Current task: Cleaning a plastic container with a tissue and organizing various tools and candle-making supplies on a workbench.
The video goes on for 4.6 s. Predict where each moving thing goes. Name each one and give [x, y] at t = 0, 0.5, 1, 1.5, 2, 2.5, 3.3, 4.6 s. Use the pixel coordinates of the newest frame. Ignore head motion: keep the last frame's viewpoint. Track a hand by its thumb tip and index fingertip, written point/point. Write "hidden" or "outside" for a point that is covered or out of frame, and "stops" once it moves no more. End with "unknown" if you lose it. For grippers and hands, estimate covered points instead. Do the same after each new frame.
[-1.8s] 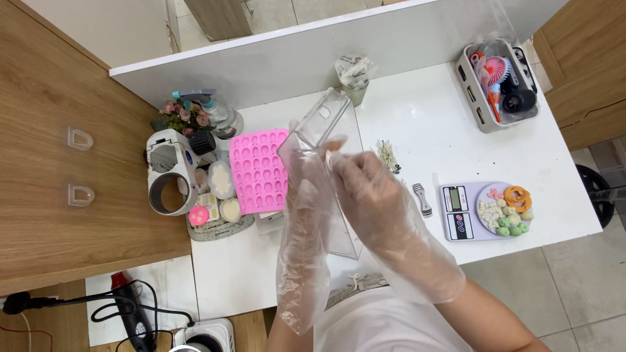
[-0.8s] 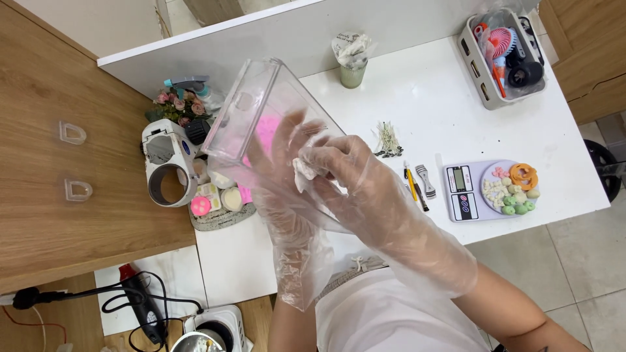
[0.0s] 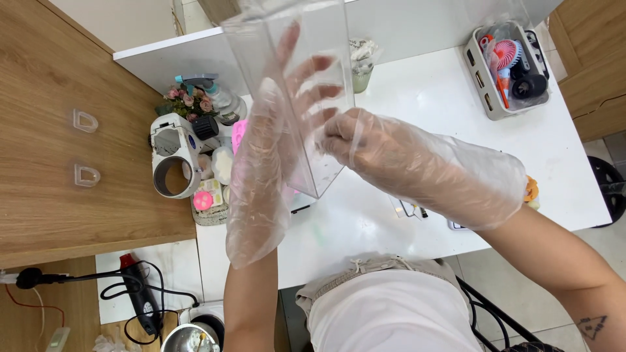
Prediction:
clear plastic container: [293, 88] [309, 88] [304, 98] [315, 111] [336, 150] [364, 181] [356, 168] [333, 117]
crumpled white tissue: [323, 140] [323, 99] [317, 121] [324, 132] [344, 171] [364, 205] [354, 197] [334, 152]
left hand: [258, 96]/[289, 28] [272, 88]/[308, 35] [269, 91]/[306, 55] [281, 100]/[315, 65] [302, 153]/[334, 124] [336, 195]/[359, 173] [325, 189]/[343, 166] [283, 164]/[315, 116]
right hand: [345, 152]/[328, 140] [345, 119]/[323, 107] [328, 136]/[318, 124] [329, 141]/[325, 127] [350, 175]/[345, 166] [371, 206]/[369, 200] [355, 199]/[356, 190] [350, 166]/[337, 142]

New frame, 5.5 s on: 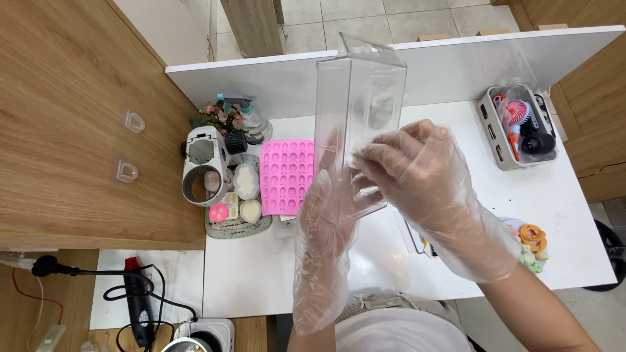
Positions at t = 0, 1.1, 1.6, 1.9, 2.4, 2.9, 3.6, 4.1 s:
clear plastic container: [357, 132] [363, 118] [354, 116] [350, 115] [354, 112] [349, 112] [345, 105] [353, 107]
crumpled white tissue: [357, 156] [346, 179] [346, 177] [342, 178] [344, 166] [343, 175] [340, 165] [356, 135]
left hand: [319, 175]/[337, 133] [315, 162]/[334, 118] [303, 156]/[327, 118] [299, 152]/[328, 115] [309, 153]/[330, 116] [303, 155]/[330, 117] [300, 153]/[322, 113] [303, 155]/[333, 113]
right hand: [358, 164]/[365, 155] [355, 180]/[353, 168] [350, 178]/[343, 160] [347, 179]/[342, 168] [346, 171]/[353, 154] [352, 180]/[342, 169] [343, 158]/[345, 168] [361, 132]/[361, 119]

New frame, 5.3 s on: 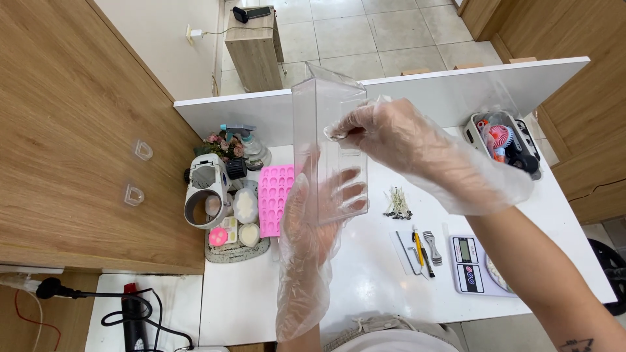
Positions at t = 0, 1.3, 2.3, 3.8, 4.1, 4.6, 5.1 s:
clear plastic container: [331, 145] [320, 143] [295, 117] [278, 103] [264, 102] [282, 106] [307, 110]
crumpled white tissue: [333, 133] [319, 191] [303, 166] [282, 52] [282, 131] [288, 102] [279, 57]
left hand: [296, 180]/[315, 148] [287, 179]/[304, 144] [261, 159]/[281, 119] [237, 185]/[264, 110] [235, 165]/[252, 108] [245, 164]/[268, 114] [257, 168]/[282, 110]
right hand: [346, 135]/[336, 124] [328, 203]/[321, 196] [314, 179]/[309, 167] [289, 52]/[301, 71] [288, 145]/[292, 136] [285, 126]/[293, 122] [282, 83]/[286, 68]

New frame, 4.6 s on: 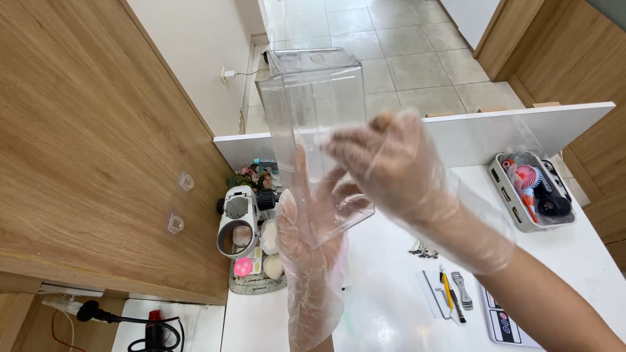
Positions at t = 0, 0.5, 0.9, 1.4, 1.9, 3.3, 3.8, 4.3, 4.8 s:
clear plastic container: [316, 145] [339, 148] [328, 147] [332, 144] [319, 139] [381, 121] [408, 121] [416, 105] [422, 110]
crumpled white tissue: [325, 143] [319, 103] [319, 115] [307, 118] [295, 166] [357, 160] [373, 184] [415, 138] [411, 139]
left hand: [281, 199]/[299, 150] [290, 202]/[314, 147] [285, 199]/[325, 148] [285, 191]/[330, 145] [281, 189]/[320, 153] [315, 169]/[348, 150] [352, 154]/[386, 132] [388, 127]/[394, 116] [401, 123]/[400, 116]
right hand: [321, 165]/[327, 160] [321, 125]/[324, 112] [319, 146]/[321, 129] [315, 129]/[319, 117] [301, 180]/[298, 163] [354, 171]/[352, 146] [389, 194]/[379, 180] [425, 147]/[416, 135] [410, 144]/[404, 134]

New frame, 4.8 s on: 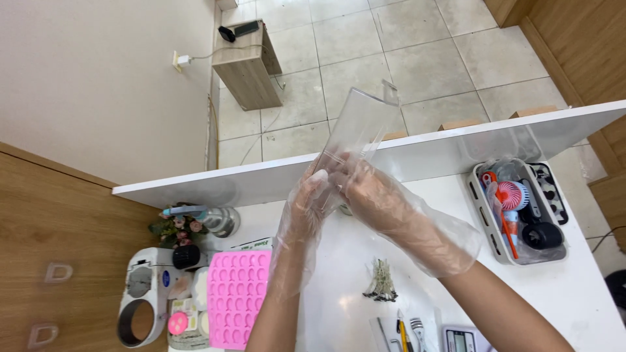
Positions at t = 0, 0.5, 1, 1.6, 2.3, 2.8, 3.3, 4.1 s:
clear plastic container: [354, 142] [368, 138] [371, 137] [374, 132] [381, 139] [376, 136] [391, 145] [376, 151]
crumpled white tissue: [335, 193] [350, 168] [351, 168] hidden hidden hidden hidden hidden
left hand: [317, 174]/[331, 145] [335, 165]/[344, 144] [334, 160]/[351, 141] [338, 158]/[355, 136] [353, 163]/[363, 133] [344, 154]/[356, 126] [357, 167]/[367, 138] [374, 164]/[372, 119]
right hand: [342, 189]/[333, 176] [359, 178]/[341, 156] [352, 173]/[351, 160] [351, 173]/[348, 161] [357, 167]/[355, 160] [354, 160]/[347, 144] [372, 175]/[374, 170] [352, 165]/[352, 158]

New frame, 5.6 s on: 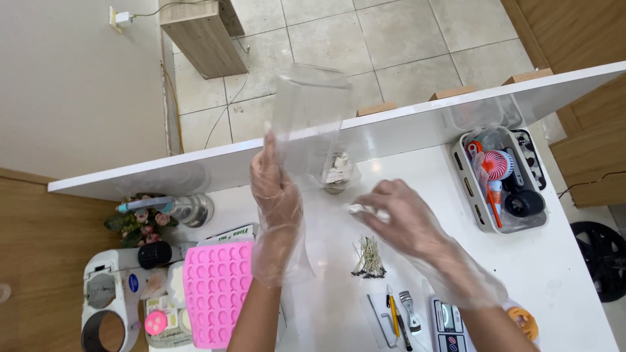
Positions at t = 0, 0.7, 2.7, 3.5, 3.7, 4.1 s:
clear plastic container: [308, 125] [328, 290] [314, 291] stops
crumpled white tissue: [358, 209] [417, 269] hidden hidden hidden [408, 281]
bundle of candle wicks: [369, 258] [369, 258] [357, 222] [373, 235] [344, 279] [324, 297]
left hand: [282, 174]/[281, 132] [319, 309]/[302, 292] outside outside outside outside
right hand: [359, 220]/[360, 206] [419, 285]/[416, 271] [361, 232]/[369, 211] [379, 226]/[380, 227] [345, 266]/[348, 268] [327, 294]/[332, 281]

